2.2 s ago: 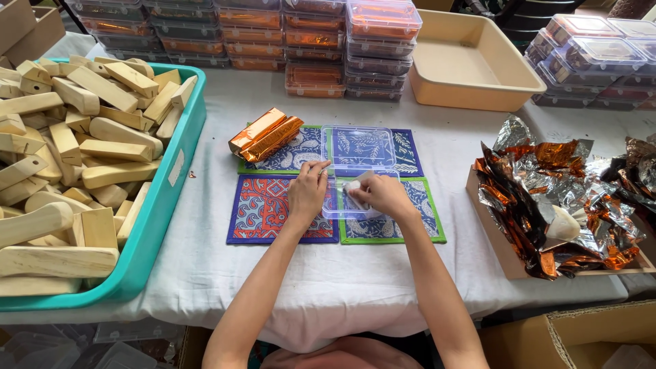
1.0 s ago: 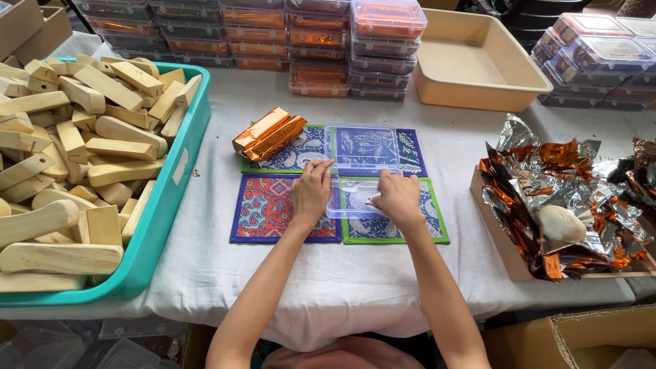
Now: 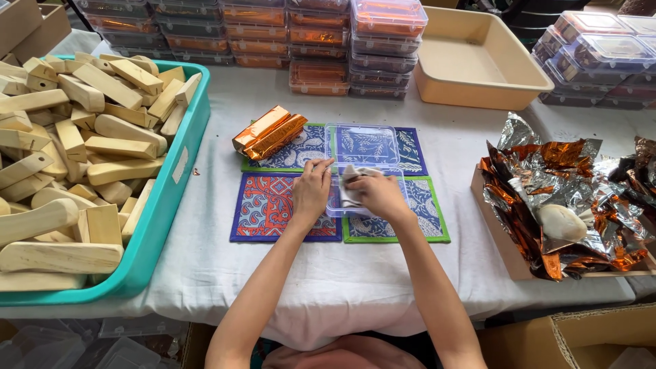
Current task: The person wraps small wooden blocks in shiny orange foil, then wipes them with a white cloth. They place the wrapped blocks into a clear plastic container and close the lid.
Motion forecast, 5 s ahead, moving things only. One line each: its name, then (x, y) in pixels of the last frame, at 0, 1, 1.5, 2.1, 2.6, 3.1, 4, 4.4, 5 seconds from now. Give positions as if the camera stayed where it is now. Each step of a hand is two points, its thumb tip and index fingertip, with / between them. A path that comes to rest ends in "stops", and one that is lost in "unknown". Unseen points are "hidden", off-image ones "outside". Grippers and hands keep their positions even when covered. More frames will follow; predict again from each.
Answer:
white cloth: (351, 184) (337, 200) (339, 197) (350, 180) (369, 198) (344, 199) (449, 159) stops
left hand: (329, 170)/(332, 160) (329, 170)/(332, 160) (328, 170)/(332, 161) (328, 170)/(332, 161) (328, 169)/(332, 161) (328, 170)/(332, 160) (326, 169)/(331, 161) (327, 168)/(329, 160) (289, 154)/(282, 133)
right hand: (358, 196)/(346, 189) (339, 197)/(338, 189) (347, 193)/(341, 192) (356, 193)/(352, 185) (374, 192)/(381, 191) (336, 206)/(332, 195) (415, 170)/(432, 155) (391, 169)/(401, 148) (396, 164)/(399, 147)

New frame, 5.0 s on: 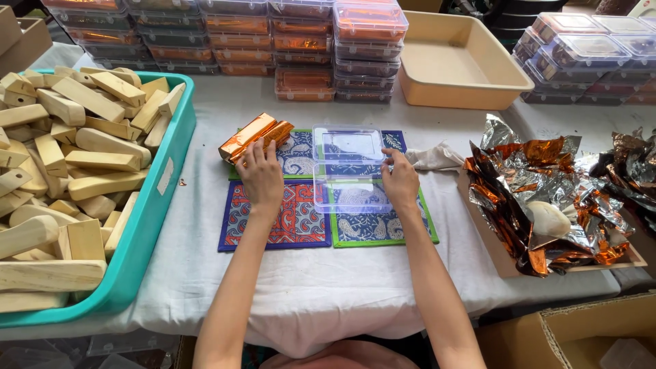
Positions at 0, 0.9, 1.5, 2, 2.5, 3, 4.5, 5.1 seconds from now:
clear plastic container with hinged lid: (352, 172) (352, 172) (360, 186) (360, 186) (360, 186) (360, 186) (360, 186) (344, 172)
orange foil-wrapped block: (266, 142) (279, 130) (360, 150) (357, 154) (353, 153) (353, 146) (339, 180) (340, 194)
left hand: (276, 161)/(268, 140) (277, 149)/(254, 133) (344, 158)/(324, 146) (340, 162)/(325, 148) (345, 162)/(317, 147) (351, 169)/(330, 149) (330, 165)/(323, 149) (336, 186)/(330, 182)
right hand: (383, 167)/(385, 150) (372, 173)/(386, 149) (373, 152)/(370, 134) (370, 158)/(365, 139) (367, 154)/(366, 148) (355, 155)/(359, 149) (345, 188)/(337, 171) (343, 188)/(338, 181)

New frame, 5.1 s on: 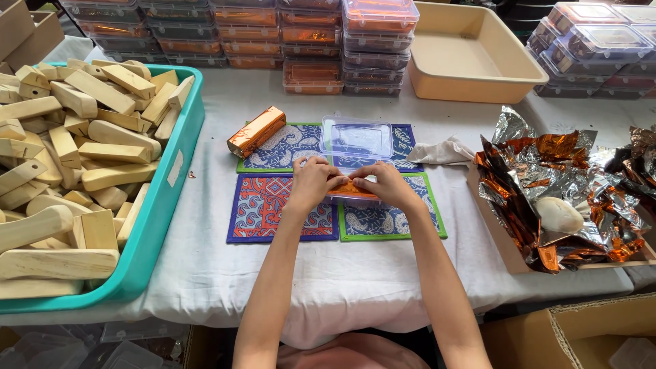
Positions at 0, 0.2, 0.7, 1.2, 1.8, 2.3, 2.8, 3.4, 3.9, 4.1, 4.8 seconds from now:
orange foil-wrapped block: (352, 189) (352, 190) (352, 185) (354, 185) (352, 184) (357, 183) (360, 178) stops
orange foil-wrapped block: (256, 131) (256, 131) (256, 131) (256, 131) (255, 131) (265, 126) (330, 101) (378, 126) (379, 125) (377, 128) (358, 162)
left hand: (347, 180)/(341, 177) (348, 185)/(341, 182) (356, 199)/(346, 181) (347, 181)/(345, 176) (302, 146)/(292, 128) (261, 145)/(238, 119) (323, 128)/(289, 103) (363, 151)/(345, 143) (366, 151)/(352, 139) (363, 153)/(346, 138) (347, 154)/(337, 137)
right hand: (354, 183)/(350, 176) (354, 186)/(351, 180) (363, 181)/(359, 175) (369, 177)/(360, 171) (367, 178)/(358, 171) (368, 175)/(361, 165) (364, 160)/(378, 135) (390, 138)/(379, 133) (393, 136)/(383, 131) (393, 135)/(386, 127) (368, 156)/(365, 148)

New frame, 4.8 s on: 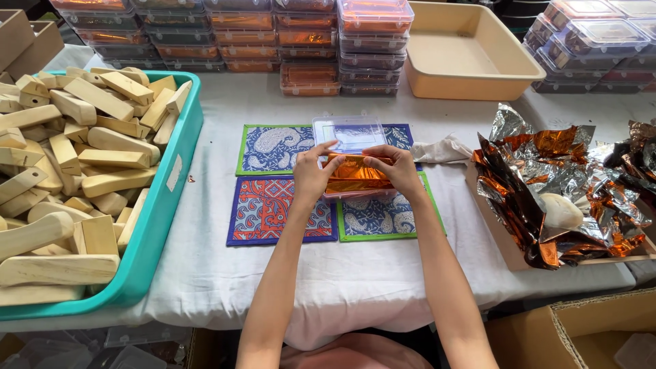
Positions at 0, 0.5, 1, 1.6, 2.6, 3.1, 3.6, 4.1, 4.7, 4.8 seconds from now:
clear plastic container with hinged lid: (353, 159) (353, 159) (354, 160) (354, 161) (359, 170) (356, 169) (353, 168) (352, 168) (357, 169) (358, 168)
left hand: (345, 159)/(334, 142) (336, 160)/(331, 158) (333, 163)/(328, 161) (314, 152)/(309, 151) (321, 149)/(309, 147) (320, 155)/(312, 142) (320, 156)/(308, 146) (318, 157)/(308, 143) (322, 156)/(303, 150) (325, 158)/(302, 150)
right hand: (366, 160)/(364, 152) (371, 159)/(366, 151) (378, 153)/(380, 148) (392, 153)/(393, 137) (403, 143)/(399, 136) (387, 156)/(395, 135) (384, 155)/(377, 146) (384, 155)/(379, 143) stops

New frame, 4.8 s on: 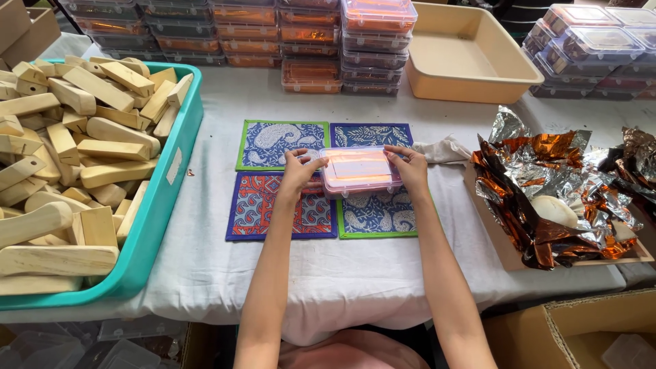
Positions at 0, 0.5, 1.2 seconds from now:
clear plastic container with hinged lid: (361, 169) (346, 165) (357, 151)
orange foil-wrapped block: (361, 179) (347, 169) (357, 147)
left hand: (327, 158)/(304, 149) (306, 152)/(296, 150) (330, 148)/(318, 136)
right hand: (390, 154)/(386, 146) (366, 185)/(368, 143) (379, 156)/(389, 122)

